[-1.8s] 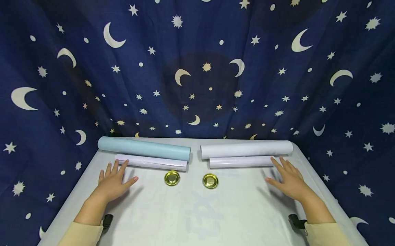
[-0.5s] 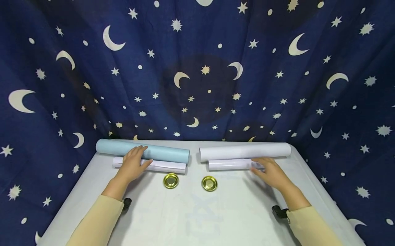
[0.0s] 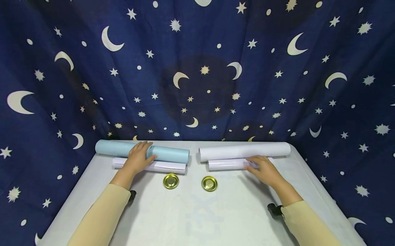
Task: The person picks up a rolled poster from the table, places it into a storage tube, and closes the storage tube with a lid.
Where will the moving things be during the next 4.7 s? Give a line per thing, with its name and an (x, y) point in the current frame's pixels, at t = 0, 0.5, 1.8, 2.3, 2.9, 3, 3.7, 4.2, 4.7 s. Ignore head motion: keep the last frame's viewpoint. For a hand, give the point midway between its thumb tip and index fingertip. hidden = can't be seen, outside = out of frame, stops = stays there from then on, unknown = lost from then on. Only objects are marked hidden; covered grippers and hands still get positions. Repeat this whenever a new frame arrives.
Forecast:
rolled white poster: (241, 164) (241, 164) (241, 166) (242, 166) (242, 168) (242, 167) (242, 164) (240, 161) (237, 156)
left hand: (159, 150) (160, 147) (168, 150) (169, 151) (170, 152) (170, 152) (169, 149) (166, 147) (162, 150)

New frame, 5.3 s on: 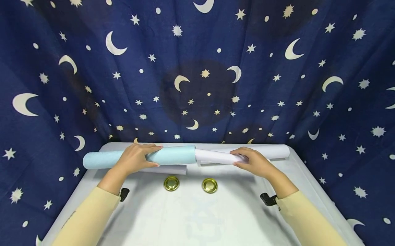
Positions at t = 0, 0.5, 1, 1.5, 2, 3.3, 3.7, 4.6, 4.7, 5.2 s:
light blue storage tube: (140, 157) (142, 160) (145, 162) (147, 163) (148, 164) (145, 165) (146, 165) (149, 165) stops
rolled white poster: (228, 159) (223, 158) (220, 159) (217, 159) (215, 159) (223, 157) (214, 159) stops
left hand: (166, 157) (168, 158) (172, 160) (175, 161) (177, 162) (175, 163) (175, 163) (177, 163) stops
right hand: (239, 160) (231, 159) (227, 159) (223, 159) (219, 160) (250, 154) (249, 158) (236, 156) (235, 156) (228, 157)

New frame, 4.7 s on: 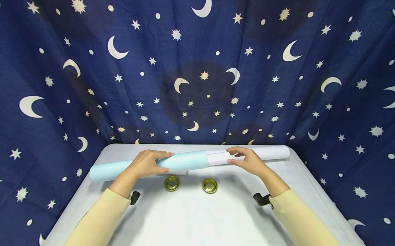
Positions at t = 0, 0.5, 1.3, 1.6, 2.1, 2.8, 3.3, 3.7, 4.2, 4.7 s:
right hand: (234, 156) (228, 157) (221, 158) (219, 159) (217, 160) (221, 162) (225, 170) (224, 177) (219, 181) (215, 184)

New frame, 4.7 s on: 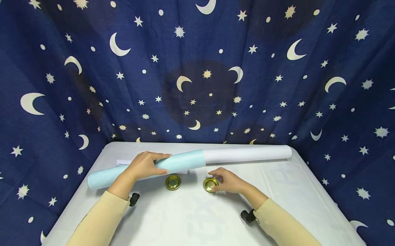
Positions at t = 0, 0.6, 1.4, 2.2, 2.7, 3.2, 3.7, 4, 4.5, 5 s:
round gold lid: (211, 184) (211, 185) (215, 183) (223, 171) (225, 164) (220, 158) (216, 157) (212, 157) (208, 159) (207, 160)
right hand: (216, 183) (216, 187) (219, 186) (227, 174) (229, 166) (226, 160) (222, 158) (218, 158) (214, 160) (213, 160)

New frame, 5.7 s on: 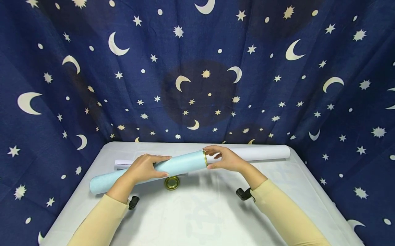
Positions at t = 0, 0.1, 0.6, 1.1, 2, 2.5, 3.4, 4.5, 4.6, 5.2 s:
right hand: (211, 159) (211, 158) (211, 157) (211, 157) (212, 159) (212, 159) (211, 158) (210, 159) (210, 159) (222, 157)

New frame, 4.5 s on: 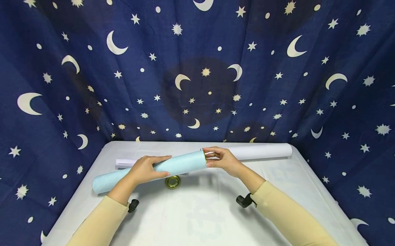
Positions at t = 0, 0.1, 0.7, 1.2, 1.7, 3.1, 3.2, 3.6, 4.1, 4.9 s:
light blue storage tube: (150, 172) (150, 172) (143, 169) (141, 158) (139, 153) (147, 154) stops
round gold lid: (205, 159) (205, 159) (201, 164) (198, 157) (193, 150) hidden hidden hidden hidden hidden
left hand: (176, 166) (176, 167) (173, 168) (170, 158) (168, 152) (173, 153) (173, 153) (173, 153) (171, 153) (166, 154)
right hand: (211, 158) (210, 158) (222, 156) (232, 151) (235, 149) (245, 149) (245, 150) (243, 151) stops

